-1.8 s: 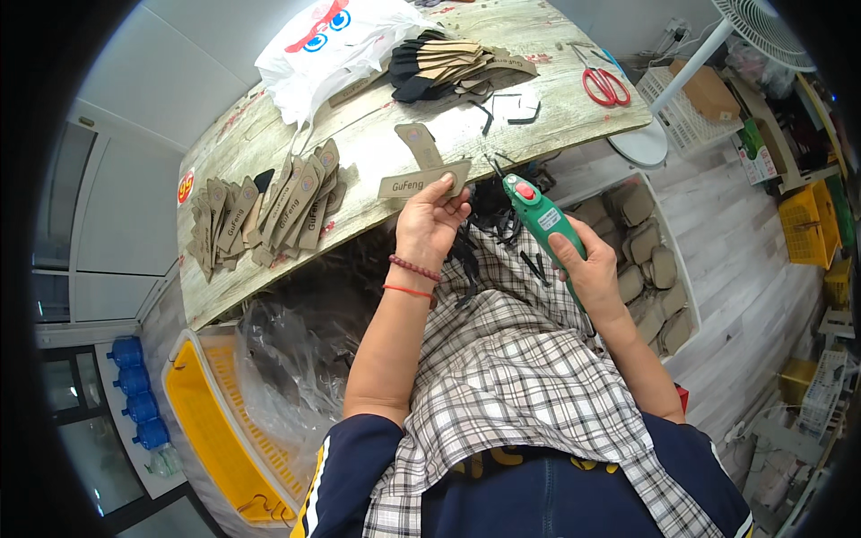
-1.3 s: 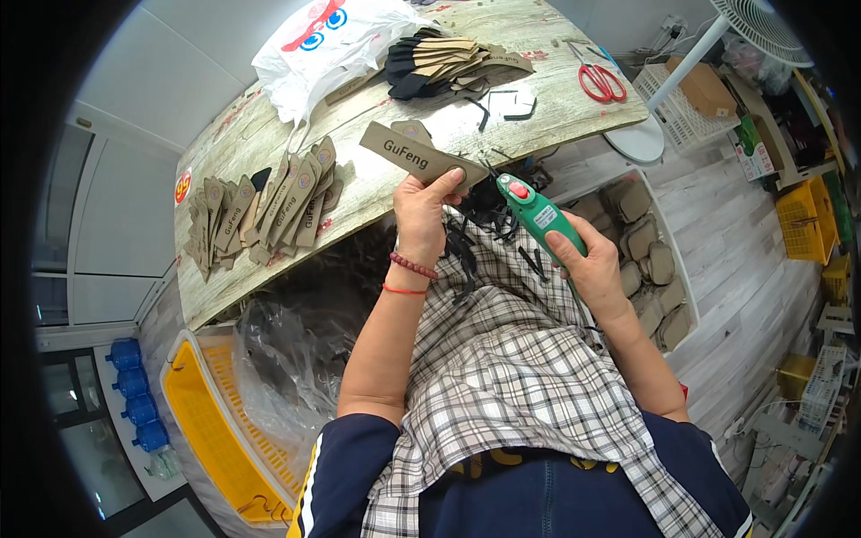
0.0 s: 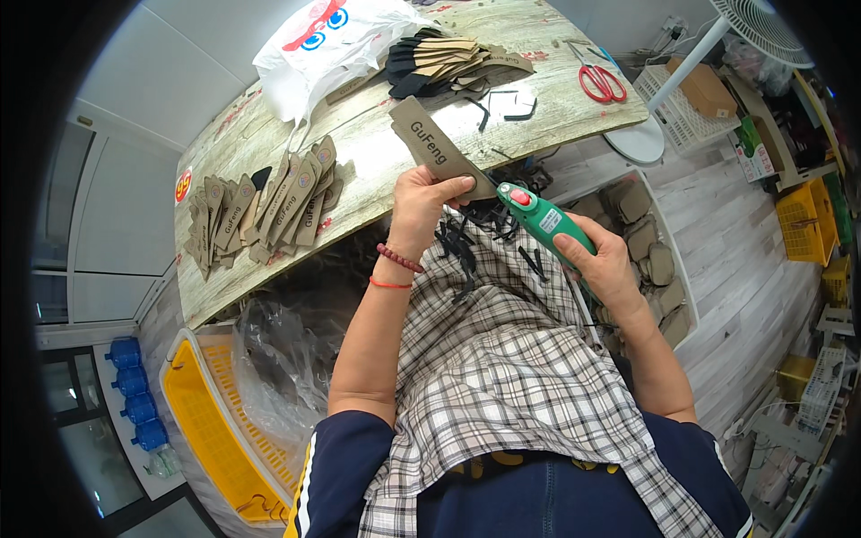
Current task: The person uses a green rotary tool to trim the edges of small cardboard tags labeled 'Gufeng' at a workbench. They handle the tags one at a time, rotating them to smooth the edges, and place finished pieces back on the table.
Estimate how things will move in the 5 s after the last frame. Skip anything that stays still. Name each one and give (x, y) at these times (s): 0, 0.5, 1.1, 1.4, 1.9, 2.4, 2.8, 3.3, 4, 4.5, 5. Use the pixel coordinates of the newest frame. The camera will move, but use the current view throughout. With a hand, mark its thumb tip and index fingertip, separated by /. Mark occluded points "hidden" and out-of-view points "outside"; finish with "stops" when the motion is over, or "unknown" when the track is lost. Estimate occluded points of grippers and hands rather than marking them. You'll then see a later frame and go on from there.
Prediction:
green electric trimming tool: (543, 221) (526, 209) (536, 206) (526, 202) (537, 198) (543, 197) (537, 201) (550, 194) (536, 207) (545, 209) (534, 219)
brown GuFeng tag: hidden hidden (427, 148) (453, 157) (491, 167) (483, 183) (475, 180) (463, 181) (491, 185) (410, 114) (409, 156)
left hand: (469, 177)/(468, 175) (467, 191)/(470, 185) (423, 133)/(400, 132) (429, 130)/(430, 129) (461, 143)/(463, 143) (470, 153)/(474, 150) (471, 161)/(475, 157) (455, 156)/(453, 151) (479, 166)/(473, 155) (403, 155)/(406, 155) (444, 170)/(445, 169)
right hand: (557, 239)/(556, 222) (539, 225)/(535, 210) (546, 221)/(545, 211) (536, 217)/(537, 204) (545, 214)/(545, 202) (551, 214)/(550, 200) (547, 218)/(547, 203) (555, 211)/(553, 199) (544, 223)/(546, 209) (553, 225)/(554, 210) (542, 239)/(550, 218)

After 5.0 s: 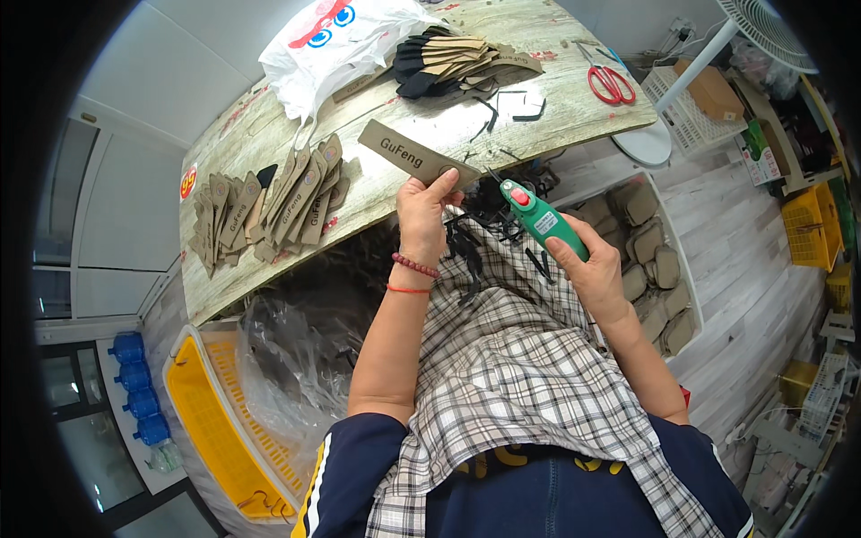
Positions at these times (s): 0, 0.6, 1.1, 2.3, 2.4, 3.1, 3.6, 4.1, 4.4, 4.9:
green electric trimming tool: (542, 222) (544, 222) (544, 221) (540, 208) (542, 209) (506, 179) (535, 205) stops
brown GuFeng tag: hidden hidden hidden (350, 93) (353, 93) (420, 135) (482, 172) (481, 196) (463, 184) (464, 194)
left hand: (451, 171)/(453, 170) (460, 171)/(460, 169) (468, 172)/(468, 170) (375, 93)/(374, 82) (379, 90)/(378, 80) (393, 110)/(394, 111) (458, 146)/(457, 145) (471, 163)/(474, 163) (457, 154)/(466, 159) (473, 171)/(476, 177)
right hand: (550, 242)/(557, 221) (552, 242)/(557, 223) (554, 239)/(556, 222) (550, 220)/(550, 210) (550, 219)/(550, 210) (518, 196)/(523, 182) (544, 221)/(547, 206) (550, 220)/(549, 206) (548, 226)/(546, 211) (554, 221)/(550, 206)

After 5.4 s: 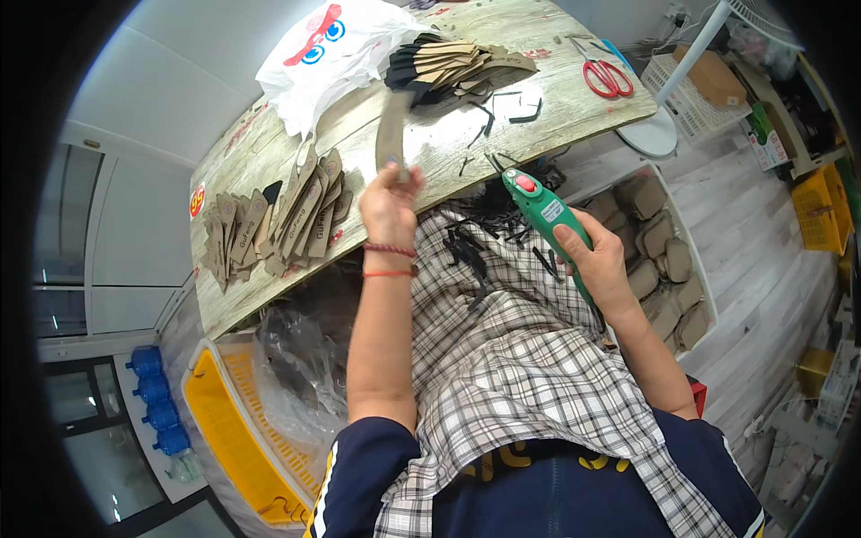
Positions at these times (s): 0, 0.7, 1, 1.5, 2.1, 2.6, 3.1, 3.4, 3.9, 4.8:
green electric trimming tool: (546, 213) (538, 221) (540, 219) (529, 206) (545, 212) (555, 198) (562, 208) (577, 217) (582, 230) (605, 239)
brown GuFeng tag: (390, 134) (426, 159) (434, 154) (447, 161) hidden hidden hidden hidden hidden hidden
fanned stack of tan and black pieces: (448, 66) (448, 66) (448, 66) (448, 66) (448, 66) (448, 66) (449, 66) (455, 82) (436, 90) (434, 99)
left hand: (391, 161)/(392, 160) (459, 175)/(458, 177) (467, 179)/(467, 180) (477, 192)/(479, 190) (353, 115)/(351, 110) (338, 80)/(338, 82) (485, 65)/(469, 51) (478, 101)/(472, 79) (423, 83)/(406, 80) (417, 99)/(410, 71)
right hand: (557, 227)/(554, 214) (548, 239)/(552, 223) (551, 237)/(552, 222) (541, 223)/(540, 208) (555, 224)/(556, 211) (565, 203)/(563, 200) (569, 217)/(568, 207) (584, 228)/(583, 219) (592, 244)/(588, 233) (615, 254)/(607, 240)

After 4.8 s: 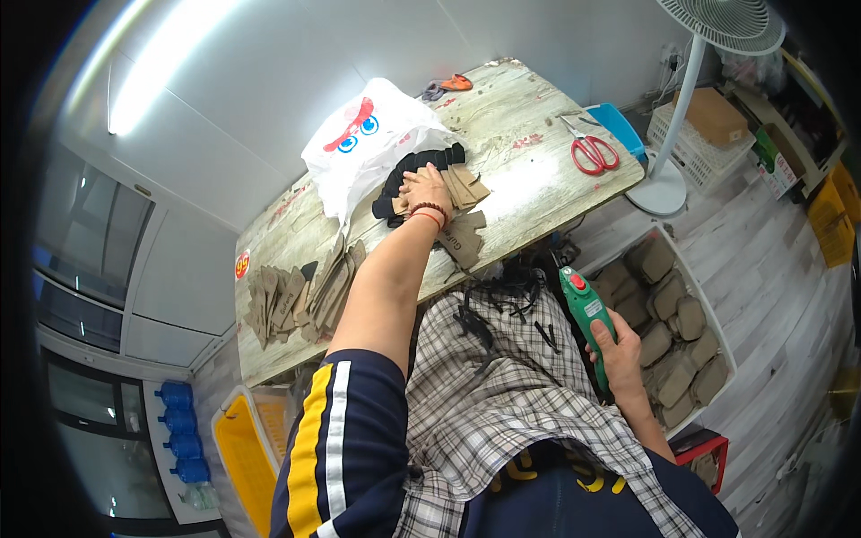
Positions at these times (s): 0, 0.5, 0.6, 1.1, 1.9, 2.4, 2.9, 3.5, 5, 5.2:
green electric trimming tool: (588, 308) (600, 309) (598, 310) (578, 318) (562, 325) (533, 302) (505, 300) (526, 298) stops
bunch of brown GuFeng tags: hidden (415, 143) (402, 131) (416, 213) (430, 210) stops
brown GuFeng tag: hidden hidden hidden (385, 222) (395, 209) (376, 211) (447, 268) (484, 287) (455, 283) (451, 283)
left hand: (432, 190)/(425, 165) (402, 146)/(399, 144) (389, 138)/(388, 135) (411, 232)/(407, 224) (400, 214)/(384, 219) (368, 208)/(361, 203) (419, 252)/(420, 251) (463, 264)/(463, 263) (460, 269)/(462, 265) (455, 266)/(455, 264)
right hand: (595, 321)/(593, 309) (607, 325)/(604, 311) (606, 326)/(603, 312) (584, 333)/(585, 316) (568, 339)/(572, 323) (538, 318)/(544, 300) (508, 317)/(516, 296) (529, 314)/(535, 295) (538, 318)/(541, 301) (536, 317)/(538, 299)

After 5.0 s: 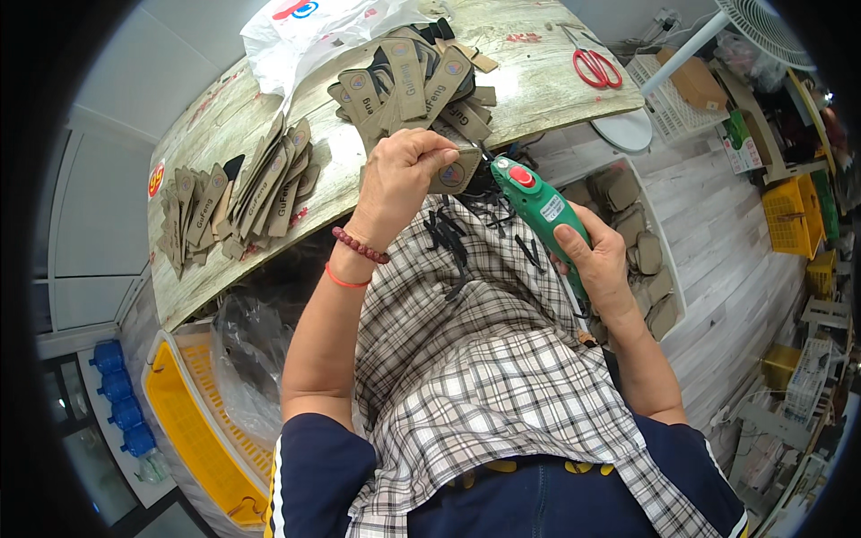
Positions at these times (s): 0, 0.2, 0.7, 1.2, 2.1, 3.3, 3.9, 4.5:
green electric trimming tool: (543, 208) (540, 208) (539, 207) (512, 169) (542, 174) (549, 184) (544, 195) (547, 202)
brown GuFeng tag: hidden hidden hidden (332, 82) (486, 156) (420, 110) (448, 167) (395, 115)
left hand: (448, 155)/(448, 152) (443, 151)/(441, 149) (339, 95)/(326, 100) (311, 64)/(310, 65) (462, 121)/(461, 124) (398, 101)/(396, 99) (459, 145)/(456, 142) (408, 144)/(410, 141)
right hand: (556, 227)/(549, 208) (553, 227)/(545, 206) (552, 223)/(547, 208) (524, 188)/(522, 169) (551, 193)/(548, 177) (561, 202)/(555, 184) (557, 216)/(551, 197) (559, 220)/(555, 202)

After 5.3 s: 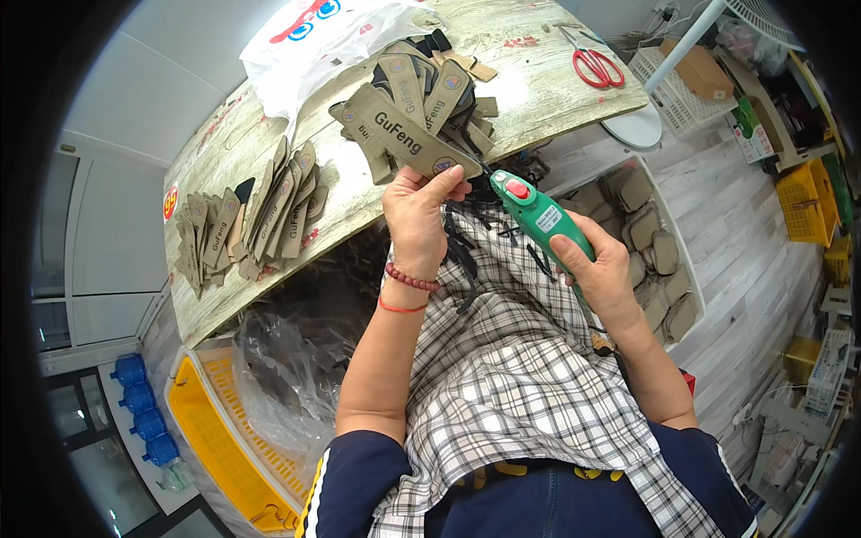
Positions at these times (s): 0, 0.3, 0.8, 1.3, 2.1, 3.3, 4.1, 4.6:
green electric trimming tool: (542, 219) (535, 210) (544, 204) (537, 175) (522, 186) (545, 206) (561, 195) (551, 212)
brown GuFeng tag: (406, 137) (410, 138) (273, 186) stops
brown GuFeng tag: hidden hidden (407, 97) (405, 79) (439, 148) (463, 170) (414, 128) (466, 144)
left hand: (454, 168)/(449, 161) (446, 167)/(441, 158) (395, 85)/(374, 91) (393, 61)/(388, 55) (407, 116)/(398, 115) (460, 145)/(465, 145) (390, 106)/(387, 107) (461, 176)/(457, 170)
right hand: (553, 239)/(552, 220) (550, 230)/(547, 211) (554, 219)/(553, 206) (546, 191)/(545, 177) (533, 200)/(532, 189) (556, 224)/(553, 208) (571, 216)/(567, 198) (562, 230)/(560, 214)

